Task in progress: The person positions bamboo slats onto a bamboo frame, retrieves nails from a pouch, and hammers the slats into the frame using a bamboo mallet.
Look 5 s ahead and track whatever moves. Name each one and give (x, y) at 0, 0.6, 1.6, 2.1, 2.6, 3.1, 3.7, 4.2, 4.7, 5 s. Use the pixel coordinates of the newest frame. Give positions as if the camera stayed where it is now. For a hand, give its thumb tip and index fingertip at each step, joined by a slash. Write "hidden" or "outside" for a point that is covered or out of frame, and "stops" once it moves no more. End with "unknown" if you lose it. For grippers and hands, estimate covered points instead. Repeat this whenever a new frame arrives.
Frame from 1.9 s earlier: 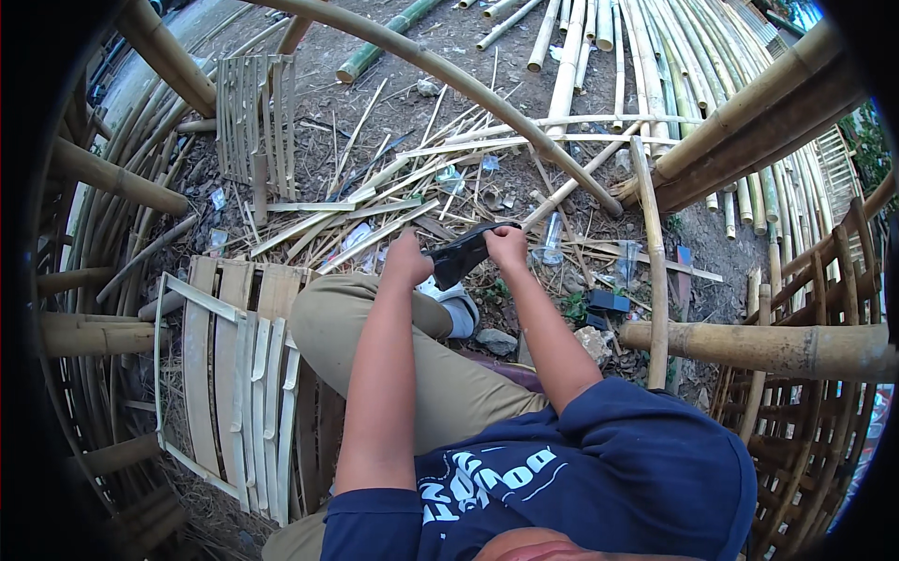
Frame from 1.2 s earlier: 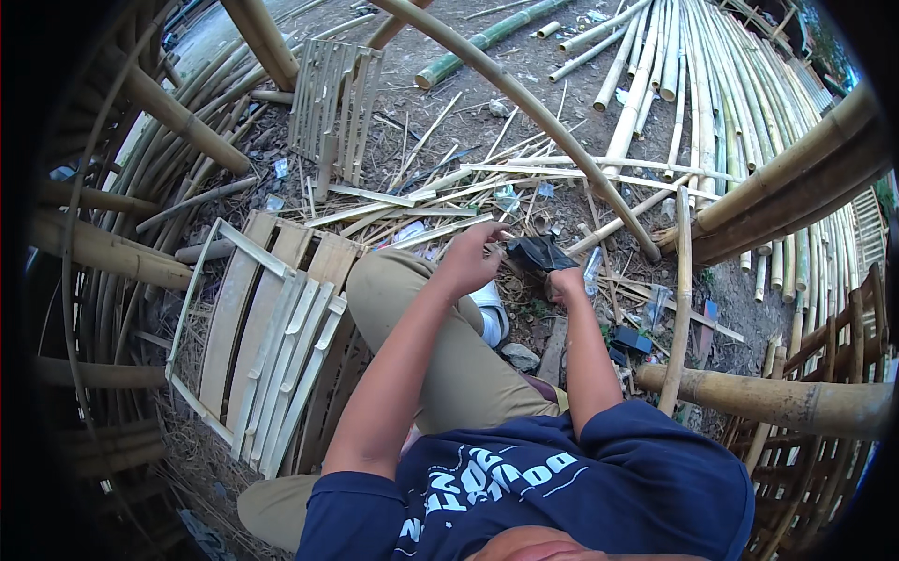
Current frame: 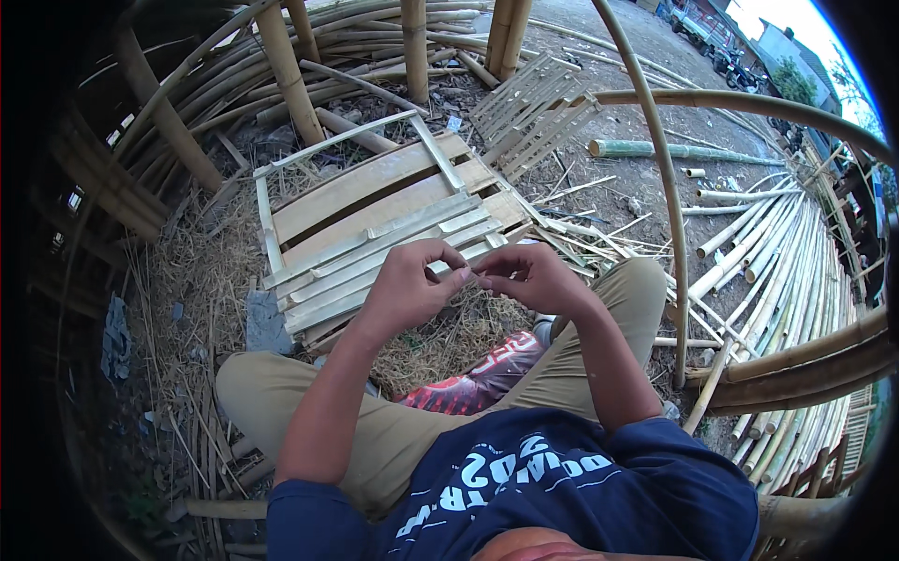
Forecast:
small nails: (469, 272) (410, 211) (446, 247) (447, 249) (447, 254) (446, 254) (452, 254) (443, 255) stops
thick bamboo mallet: (503, 144) (503, 144) (503, 144) (503, 144) (503, 144) (503, 144) (503, 144) (495, 150) (507, 173) (507, 173)
thin bamboo strip: (521, 201) (521, 201) (517, 201) (507, 208) (503, 206) (505, 207) (505, 157) (504, 149) (508, 145) (524, 163)
left hand: (462, 272)/(458, 267) (409, 213)/(406, 215) (445, 245)/(441, 245) (446, 249)/(442, 249) (446, 254)/(441, 253) stops
right hand: (489, 279)/(486, 269) (517, 177)/(520, 180) (533, 240)/(549, 220) (526, 237)/(529, 241) (523, 237)/(521, 232) (531, 241)/(527, 234) (531, 207)/(526, 198) (529, 140)/(528, 140) (532, 134)/(531, 134) (544, 144)/(543, 145)

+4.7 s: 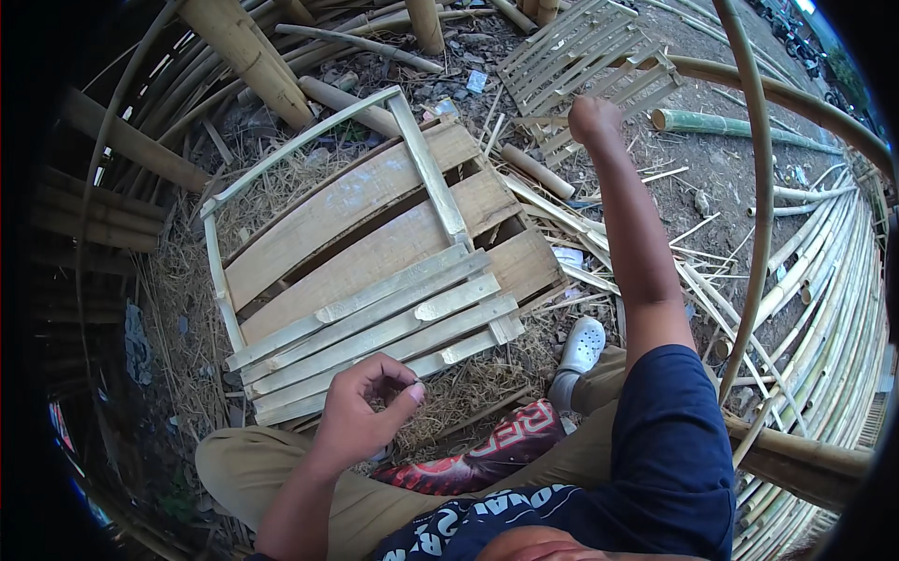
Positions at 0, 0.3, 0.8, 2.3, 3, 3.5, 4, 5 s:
small nails: (417, 388) (416, 383) (425, 376) (400, 354) (318, 399) (118, 414) (167, 332) (244, 345)
thick bamboo mallet: (538, 171) (538, 171) (538, 171) (537, 175) (582, 134) hidden (347, 440) (488, 267)
thin bamboo strip: (542, 121) (565, 147) (497, 129) hidden hidden hidden hidden hidden
left hand: (419, 389)/(411, 386) (415, 384)/(411, 381) (423, 379)/(419, 376) (400, 353)/(394, 347) (320, 399)/(315, 394) (119, 427)/(122, 402) (162, 337)/(169, 327) (245, 345)/(249, 346)
right hand: (577, 115)/(575, 112) (595, 130)/(593, 128) (553, 158)/(541, 141) (549, 207)/(566, 195) (594, 98)/(613, 106) unknown

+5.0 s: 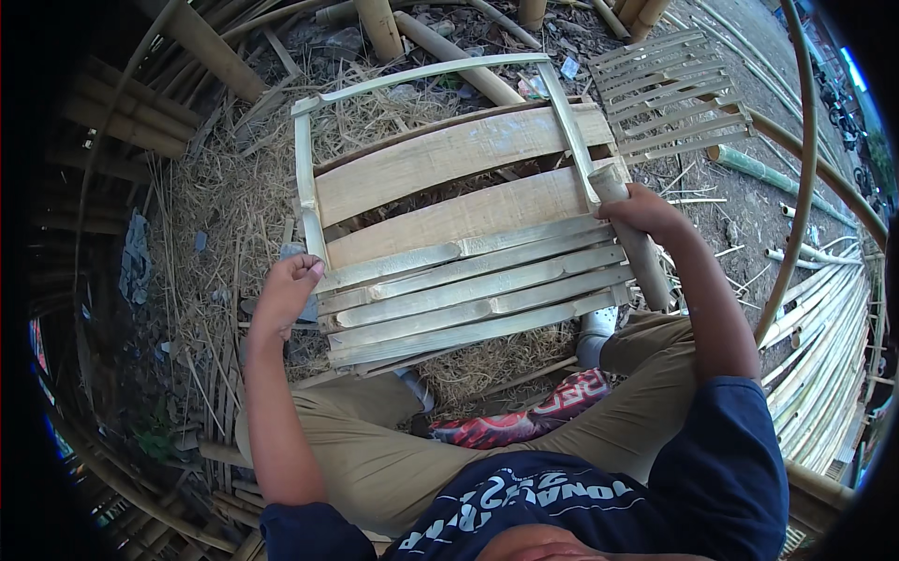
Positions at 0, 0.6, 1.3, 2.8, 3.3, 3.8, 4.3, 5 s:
small nails: (317, 266) (312, 258) (306, 244) (390, 282) (388, 281) (389, 269) stops
thick bamboo mallet: (632, 238) (633, 236) (635, 233) (664, 203) (682, 220) (680, 230) (679, 211) (677, 197)
slatted bamboo frame: (452, 217) (457, 211) (455, 205) (490, 205) (505, 207) (503, 202) (493, 197) (488, 194)
pale bamboo slat: (461, 248) (460, 244) (460, 237) (525, 232) (528, 230) (526, 222) (524, 216) (515, 205)
left hand: (320, 266)/(321, 269) (318, 254)/(319, 255) (314, 244)/(316, 242) (397, 284)/(398, 283) (396, 283)/(396, 280) (394, 270)/(393, 267) (400, 276)/(396, 274) (392, 275)/(390, 274)
right hand: (600, 214)/(605, 209) (597, 214)/(602, 205) (595, 209)/(602, 200) (631, 165)/(646, 162) (651, 188)/(666, 189) (655, 194)/(664, 191) (650, 173)/(658, 171) (651, 155)/(658, 157)

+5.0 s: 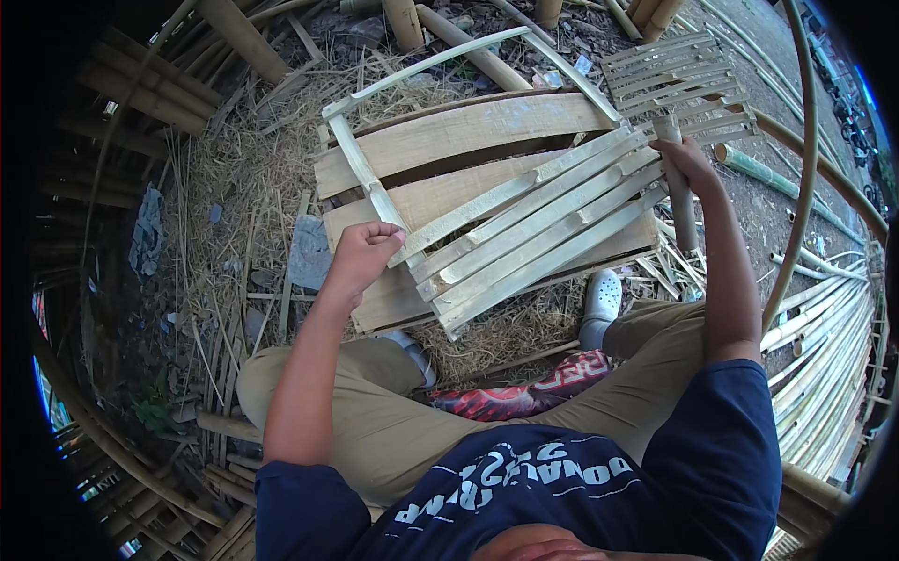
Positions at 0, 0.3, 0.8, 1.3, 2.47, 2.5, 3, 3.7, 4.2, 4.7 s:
small nails: (398, 234) (412, 242) (413, 238) (413, 246) (428, 243) (428, 243) (430, 253) stops
thick bamboo mallet: (678, 184) (684, 185) (679, 185) (649, 188) (603, 209) (602, 208) (599, 221) (574, 224) (528, 217) (520, 243)
pale bamboo slat: (523, 181) (538, 184) stops
left hand: (404, 235)/(401, 236) (416, 242)/(416, 242) (417, 239)/(414, 236) (411, 249)/(407, 247) (426, 248)/(422, 243) (428, 250)/(424, 245) (432, 257)/(425, 251) stops
right hand: (653, 143)/(661, 146) (660, 144)/(668, 149) (655, 148)/(669, 147) (610, 145)/(628, 141) (581, 226)/(591, 201) (581, 227)/(591, 202) (579, 239)/(588, 212) (553, 234)/(545, 194) (509, 230)/(501, 186) (518, 264)/(485, 214)

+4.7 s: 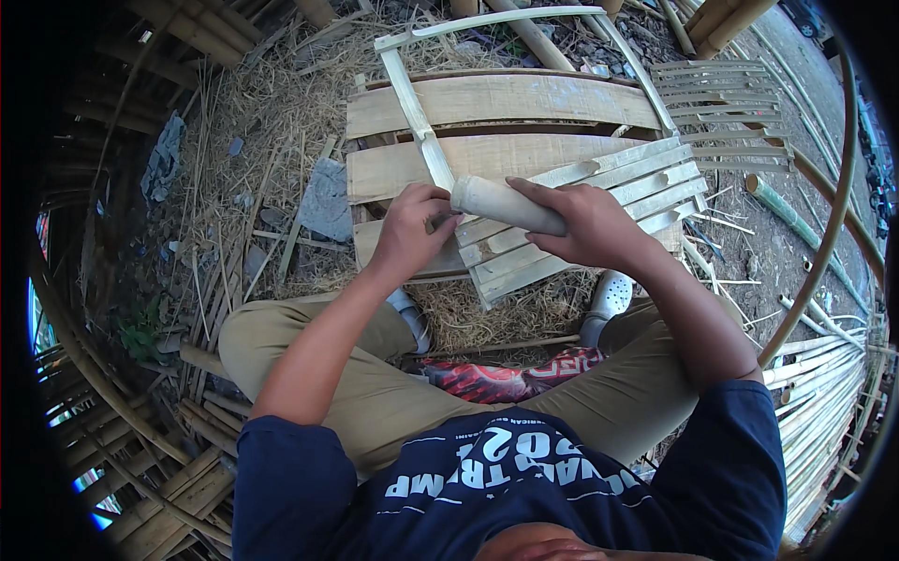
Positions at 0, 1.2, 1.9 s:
thick bamboo mallet: (548, 219) (536, 226) (527, 203)
right hand: (542, 239)/(517, 182) (536, 246)/(511, 188) (523, 237)/(505, 170)

